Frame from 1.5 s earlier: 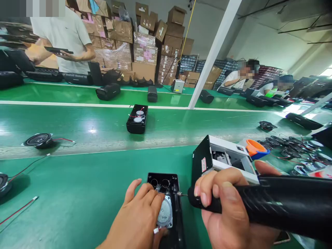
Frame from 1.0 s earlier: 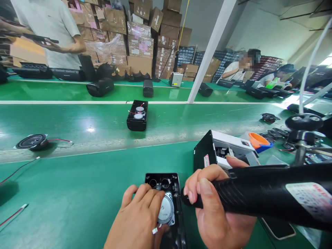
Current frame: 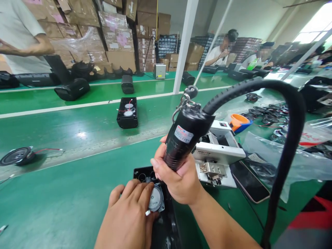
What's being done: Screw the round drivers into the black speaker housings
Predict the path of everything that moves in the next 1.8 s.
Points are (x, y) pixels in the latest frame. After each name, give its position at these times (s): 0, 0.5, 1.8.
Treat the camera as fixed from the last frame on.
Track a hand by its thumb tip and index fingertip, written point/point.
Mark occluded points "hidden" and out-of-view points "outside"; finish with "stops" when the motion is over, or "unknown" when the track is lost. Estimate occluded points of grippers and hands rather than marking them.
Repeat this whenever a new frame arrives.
black electric screwdriver: (183, 138) (280, 174) (239, 240)
round silver speaker driver: (154, 198) (152, 198) (163, 203)
left hand: (145, 206)/(155, 186) (146, 202)/(156, 188) (154, 219)/(162, 190)
right hand: (152, 161)/(161, 145) (182, 171)/(201, 154) (201, 216)/(228, 194)

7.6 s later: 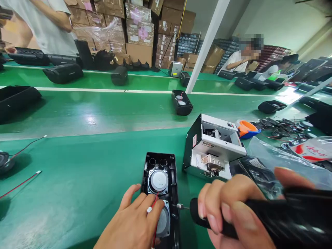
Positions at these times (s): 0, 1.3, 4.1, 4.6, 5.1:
black electric screwdriver: hidden (257, 202) outside outside hidden
black speaker housing: (161, 201) (161, 201) (161, 201) (161, 201) (149, 194)
round silver speaker driver: (161, 219) (162, 223) (165, 211) (165, 211) (151, 209)
left hand: (137, 236)/(162, 207) (143, 232)/(164, 212) (154, 217)/(169, 201) (163, 199)/(182, 185) (159, 187)/(157, 187)

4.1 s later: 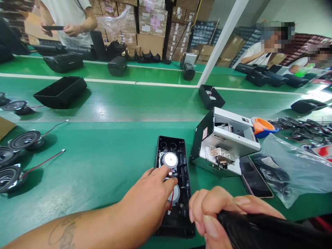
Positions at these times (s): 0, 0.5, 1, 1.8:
black electric screwdriver: (265, 234) outside hidden hidden
black speaker housing: (174, 185) (174, 185) (158, 178) (173, 193)
round silver speaker driver: (169, 161) hidden hidden (171, 213)
round silver speaker driver: (173, 193) (173, 193) (159, 191) (171, 180)
left hand: (161, 198)/(176, 186) (171, 183)/(190, 172) (167, 173)/(165, 173) (161, 176)/(158, 155)

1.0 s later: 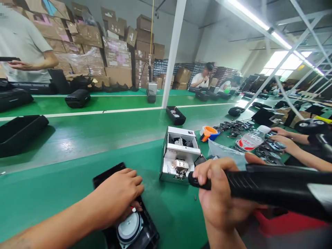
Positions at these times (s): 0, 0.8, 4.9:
black electric screwdriver: (270, 188) hidden (180, 205)
black speaker housing: (126, 211) (142, 223) (138, 223)
round silver speaker driver: hidden (135, 248) (127, 242)
round silver speaker driver: (129, 227) (141, 209) (139, 203)
left hand: (137, 202)/(134, 202) (129, 208)/(128, 184) (127, 207)/(130, 181)

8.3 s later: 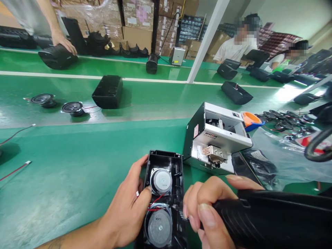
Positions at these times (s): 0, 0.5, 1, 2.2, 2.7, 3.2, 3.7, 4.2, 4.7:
black electric screwdriver: (270, 221) (271, 227) (296, 219) (330, 233) (284, 221) (246, 212) (252, 193) outside hidden
black speaker housing: (163, 203) (162, 203) (162, 204) (163, 208) (162, 209) (161, 210) (161, 195) (157, 188) (158, 188)
round silver speaker driver: (159, 227) (159, 226) (158, 226) (161, 227) (160, 227) (159, 227) (162, 218) (159, 207) (159, 208)
round silver speaker driver: (161, 181) (161, 181) (161, 181) (165, 181) (163, 181) (162, 180) (162, 179) (158, 169) (158, 169)
left hand: (147, 182)/(148, 158) (148, 180)/(150, 157) (148, 181)/(149, 157) (161, 187)/(175, 183) unknown
right hand: (211, 200)/(232, 180) (214, 206)/(236, 185) (209, 190)/(226, 174) (221, 198)/(240, 181) unknown

